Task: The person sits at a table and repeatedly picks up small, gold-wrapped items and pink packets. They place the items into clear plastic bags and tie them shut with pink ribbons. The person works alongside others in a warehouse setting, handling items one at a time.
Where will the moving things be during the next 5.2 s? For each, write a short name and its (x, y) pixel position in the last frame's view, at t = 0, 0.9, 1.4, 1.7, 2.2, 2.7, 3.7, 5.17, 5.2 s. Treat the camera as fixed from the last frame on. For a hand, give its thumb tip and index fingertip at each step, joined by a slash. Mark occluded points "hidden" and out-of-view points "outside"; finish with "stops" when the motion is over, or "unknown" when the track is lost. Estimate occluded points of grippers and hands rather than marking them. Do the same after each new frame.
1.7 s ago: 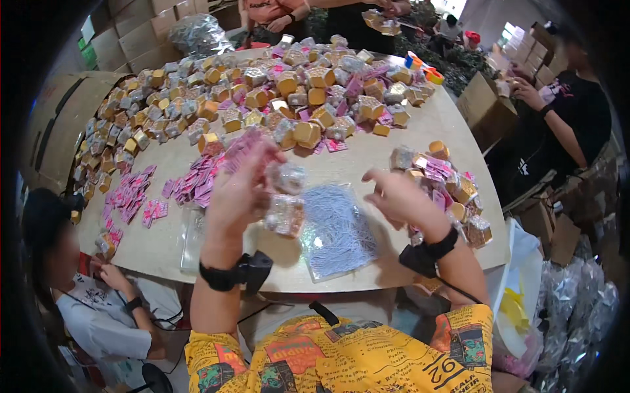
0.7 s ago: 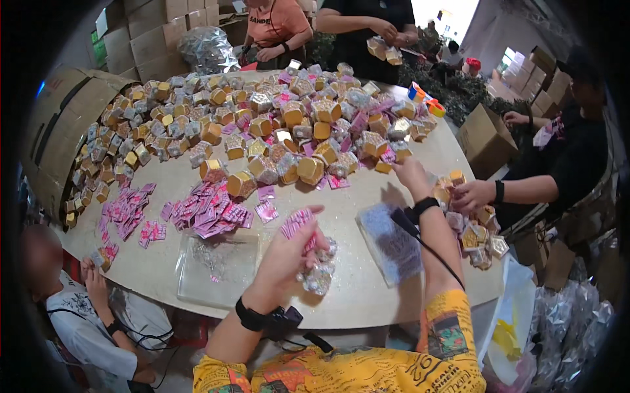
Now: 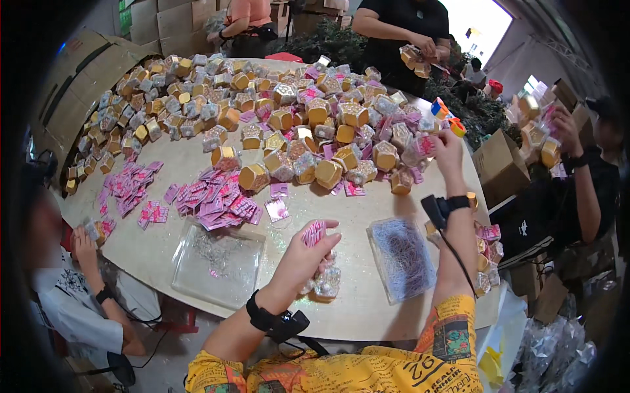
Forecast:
bunch of gold house ornaments with pink tags: (323, 271) (316, 251) (317, 262) (318, 270) (304, 282) (319, 300) (327, 291) (329, 297) (330, 297)
gold house ornament with pink tag: (417, 151) (389, 307) (381, 305) (366, 318) (336, 295) (340, 297) hidden hidden hidden
gold house ornament with pink tag: hidden hidden hidden hidden (354, 185) (354, 185) (367, 167) hidden hidden
left hand: (336, 237)/(337, 227) (317, 228)/(318, 224) (319, 233)/(320, 231) (332, 252)/(332, 245) (336, 267)/(337, 250) (339, 272)/(346, 256) (336, 250)/(346, 251) (308, 216)/(345, 236) (308, 215)/(346, 233)
right hand: (433, 137)/(435, 135) (386, 242)/(385, 225) (392, 344)/(389, 337) (398, 305)/(385, 296) (362, 262)/(362, 257) (334, 272)/(328, 245) (353, 189)/(355, 189) (330, 273)/(328, 237) (329, 277)/(327, 239)

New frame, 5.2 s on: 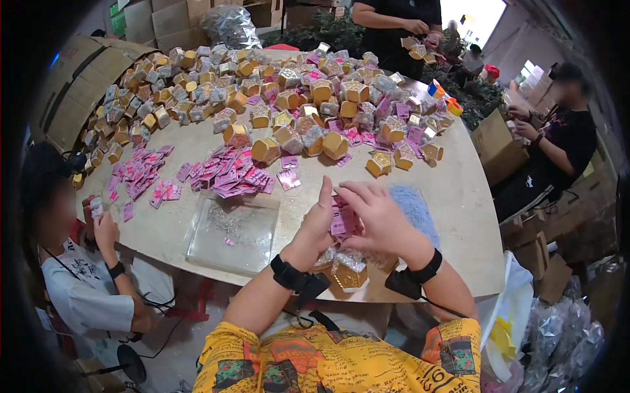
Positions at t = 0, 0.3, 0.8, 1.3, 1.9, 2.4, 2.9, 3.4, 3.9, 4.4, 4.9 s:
bunch of gold house ornaments with pink tags: (348, 253) (351, 257) (359, 261) (355, 258) (363, 258) stops
clear bag of pale blue strings: (411, 216) (411, 216) (411, 216) (410, 223) (450, 249) stops
thin pale blue string: hidden hidden hidden hidden hidden hidden (450, 235) (453, 224) (402, 214) (383, 205) (377, 213)
left hand: (324, 175)/(360, 194) (351, 199)/(365, 201) (366, 218)/(374, 216) (357, 210)/(365, 212) (364, 212)/(371, 213) (363, 213)/(369, 214) (369, 214)/(376, 216) (368, 215)/(376, 216) (372, 216)/(380, 216) (372, 212)/(375, 217) (371, 212)/(375, 217)
right hand: (346, 233)/(343, 193) (352, 229)/(353, 194) (370, 228)/(374, 193) (415, 261)/(418, 249) (444, 241)/(442, 238) (443, 255)/(439, 251) (454, 234)/(452, 236) (458, 223)/(461, 225) (413, 209)/(404, 212) (393, 207)/(390, 205) (386, 216)/(377, 205)

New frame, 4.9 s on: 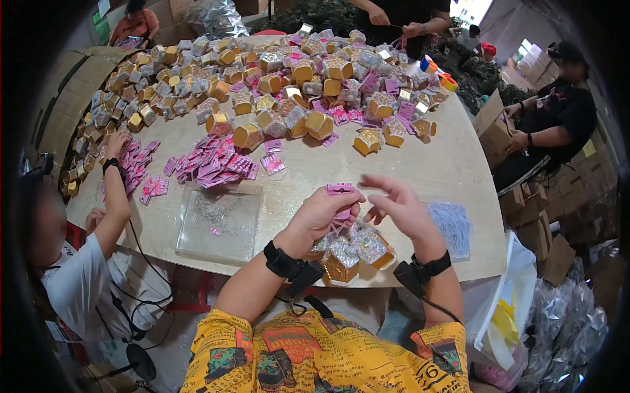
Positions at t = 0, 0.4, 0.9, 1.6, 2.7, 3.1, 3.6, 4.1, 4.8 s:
bunch of gold house ornaments with pink tags: (352, 243) (351, 243) (349, 242) (350, 242) (333, 217) (353, 231) (355, 213) (358, 221) (359, 223)
thin pale blue string: (362, 195) (364, 191) (353, 193) (359, 197) (382, 197) (371, 163) (386, 175) (380, 161) (369, 167)
left hand: (356, 194)/(360, 199) (356, 195)/(361, 197) (357, 199)/(361, 198) (364, 206)/(373, 205) (373, 215)/(379, 206) (374, 181)/(377, 167) (357, 169)/(359, 169) (368, 168)/(369, 168) (366, 168)/(367, 169)
right hand: (372, 197)/(363, 186) (371, 193)/(374, 191) (358, 197)/(360, 194) (367, 201)/(367, 199) (386, 197)/(383, 197) (375, 165)/(374, 166) (415, 180)/(415, 180) (394, 163)/(392, 157) (376, 188)/(373, 180)

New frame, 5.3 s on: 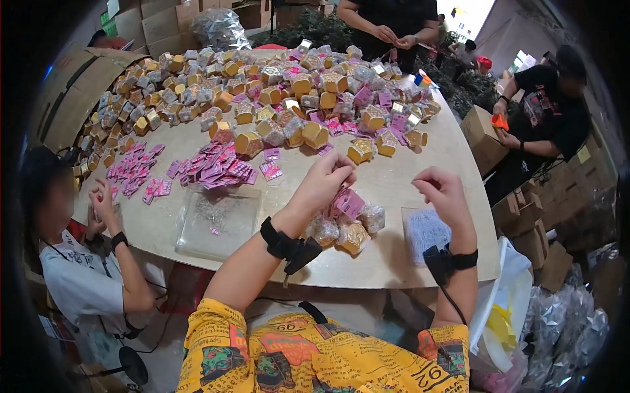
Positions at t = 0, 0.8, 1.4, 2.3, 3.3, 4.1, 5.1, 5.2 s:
bunch of gold house ornaments with pink tags: (346, 223) (355, 225) (354, 226) (349, 225) (345, 222) (415, 164) (473, 191) (473, 191)
clear bag of pale blue strings: (428, 235) (428, 235) (428, 235) (428, 235) (428, 235) (428, 235) (445, 242) (444, 246)
thin pale blue string: (384, 177) (375, 170) (374, 172) (362, 193) (360, 187) hidden hidden hidden
left hand: (350, 166)/(353, 166) (369, 168)/(369, 168) (368, 174)/(369, 162) (362, 186)/(370, 176) (358, 186)/(359, 198) (342, 187)/(350, 177) (274, 244)/(278, 243) (276, 245)/(280, 243)
right hand: (416, 184)/(415, 184) (383, 175)/(381, 170) (386, 172)/(377, 168) (370, 192)/(372, 193) (366, 192)/(361, 182) (535, 73)/(525, 68) (430, 262)/(435, 237) (436, 263)/(443, 233)

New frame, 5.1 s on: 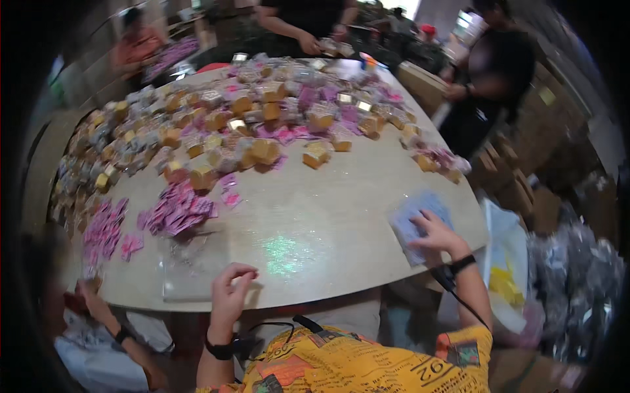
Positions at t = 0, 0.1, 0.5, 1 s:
clear bag of pale blue strings: (421, 226) (422, 230) (410, 234) hidden
left hand: (250, 275)/(254, 273) (252, 275)/(255, 272) (215, 285)/(213, 280) (188, 294)/(184, 289)
right hand: (413, 247)/(412, 220) (419, 247)/(419, 215) (317, 196)/(297, 166) (264, 143)/(245, 135)

